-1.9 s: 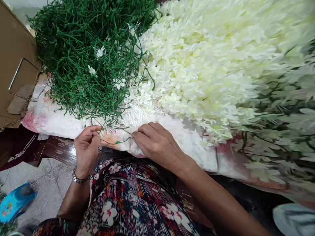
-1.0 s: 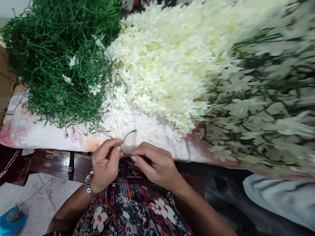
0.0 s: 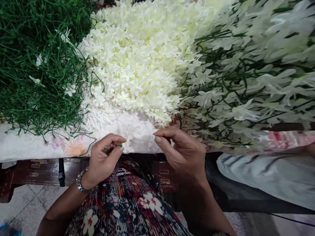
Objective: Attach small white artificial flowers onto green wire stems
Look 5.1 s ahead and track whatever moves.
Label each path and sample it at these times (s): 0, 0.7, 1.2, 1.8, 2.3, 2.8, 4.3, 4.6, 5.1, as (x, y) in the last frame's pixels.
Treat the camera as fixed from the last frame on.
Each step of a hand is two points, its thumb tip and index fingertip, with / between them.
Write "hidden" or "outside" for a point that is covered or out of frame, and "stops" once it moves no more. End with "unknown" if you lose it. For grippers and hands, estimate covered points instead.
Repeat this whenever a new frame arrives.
green wire stem: (112, 147) (93, 151) (86, 153) (86, 147) (97, 157) (99, 159) (99, 159) (100, 161) (101, 155)
small white artificial flower: (153, 140) (105, 145) (100, 146) (100, 141) (107, 145) (109, 144) (112, 144) (115, 145) (122, 148)
left hand: (123, 147)/(126, 143) (102, 147)/(102, 150) (96, 149)/(96, 150) (96, 143)/(95, 144) (103, 149)/(106, 147) (104, 149)/(109, 149) (109, 151)/(112, 150) (110, 153)/(115, 151) (111, 149)/(116, 148)
right hand: (156, 139)/(154, 137) (121, 130)/(118, 131) (106, 131)/(108, 134) (115, 144)/(115, 147) (113, 146)/(114, 151) (115, 145)/(113, 147) (116, 147)/(113, 145) (118, 147)/(117, 147) (126, 149)/(124, 149)

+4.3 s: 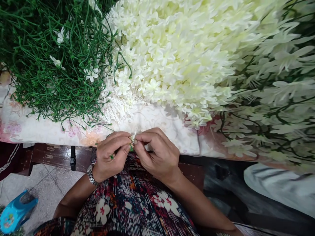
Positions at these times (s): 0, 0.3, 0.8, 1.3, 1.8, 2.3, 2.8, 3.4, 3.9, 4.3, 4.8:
green wire stem: (118, 152) (120, 155) (121, 149) (125, 153) (129, 150) (131, 147) (130, 144) (129, 146) (130, 148) (131, 149) (123, 142)
small white artificial flower: (133, 138) (138, 140) (149, 145) (143, 144) (142, 140) stops
left hand: (129, 145)/(134, 145) (132, 148)/(139, 147) (133, 144)/(140, 143) (131, 146)/(140, 143) (136, 142)/(140, 142) (137, 139)/(140, 141) (138, 137)/(141, 139) (137, 139)/(141, 140) (137, 139)/(141, 142) (138, 139)/(142, 142) (134, 138)/(138, 142)
right hand: (137, 142)/(136, 140) (140, 142)/(139, 142) (153, 147)/(152, 146) (148, 148)/(145, 148) (146, 142)/(144, 141) (144, 140)/(143, 138) (146, 140)/(144, 136) (145, 142)/(145, 140) (145, 144)/(143, 141) (145, 143)/(142, 141) (147, 145)/(147, 136)

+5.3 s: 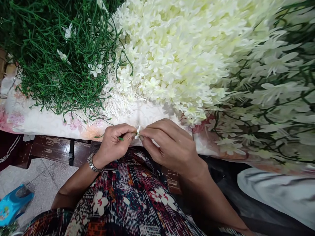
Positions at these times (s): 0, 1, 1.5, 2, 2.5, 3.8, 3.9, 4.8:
green wire stem: (123, 138) (129, 144) (129, 143) (120, 137) (118, 140) (120, 139) (119, 138) (117, 137)
left hand: (133, 133)/(138, 138) (134, 135)/(138, 135) (134, 134)/(138, 135) (131, 134)/(135, 136) (129, 134)/(133, 136) stops
right hand: (145, 139)/(141, 137) (145, 133)/(144, 135) (142, 134)/(141, 135) (147, 136)/(145, 129) (146, 139)/(146, 130) (142, 135)/(136, 135) (141, 135)/(136, 134) (139, 134)/(137, 132)

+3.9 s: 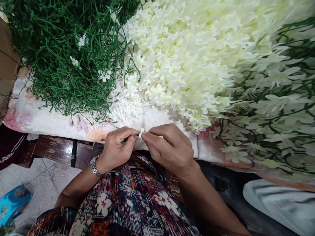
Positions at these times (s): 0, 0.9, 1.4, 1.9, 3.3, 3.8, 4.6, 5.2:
green wire stem: (125, 141) (123, 139) (125, 142) (127, 144) hidden (135, 137) (137, 134) (130, 135)
small white artificial flower: (141, 134) (140, 134) (140, 135) (140, 135) hidden (131, 163) (128, 164) (125, 165)
white plastic stamen: hidden hidden hidden hidden hidden (130, 169) (126, 171) (124, 172)
small white artificial flower: hidden hidden hidden hidden hidden (218, 118) (203, 121) (145, 131)
left hand: (134, 136)/(141, 137) (136, 135)/(138, 137) (135, 137)/(139, 138) (134, 137)/(140, 138) (136, 143)/(150, 133) (137, 131)/(139, 130) (145, 132)/(146, 130) (144, 132)/(139, 132)
right hand: (147, 139)/(142, 138) (145, 138)/(144, 135) (145, 138)/(143, 137) (146, 137)/(142, 137) (146, 143)/(142, 142) (215, 125)/(218, 121) (205, 128)/(209, 124) (155, 138)/(155, 127)

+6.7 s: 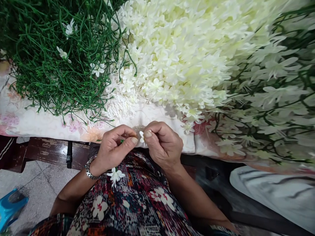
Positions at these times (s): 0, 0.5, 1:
green wire stem: (122, 142) (124, 143) (112, 138)
small white artificial flower: (116, 175) (118, 175) (111, 170)
small white artificial flower: (142, 137) (140, 137) (124, 133)
left hand: (137, 139)/(138, 139) (137, 141)/(138, 145) (119, 136)/(120, 138)
right hand: (146, 133)/(146, 138) (147, 133)/(143, 138) (160, 116)/(160, 103)

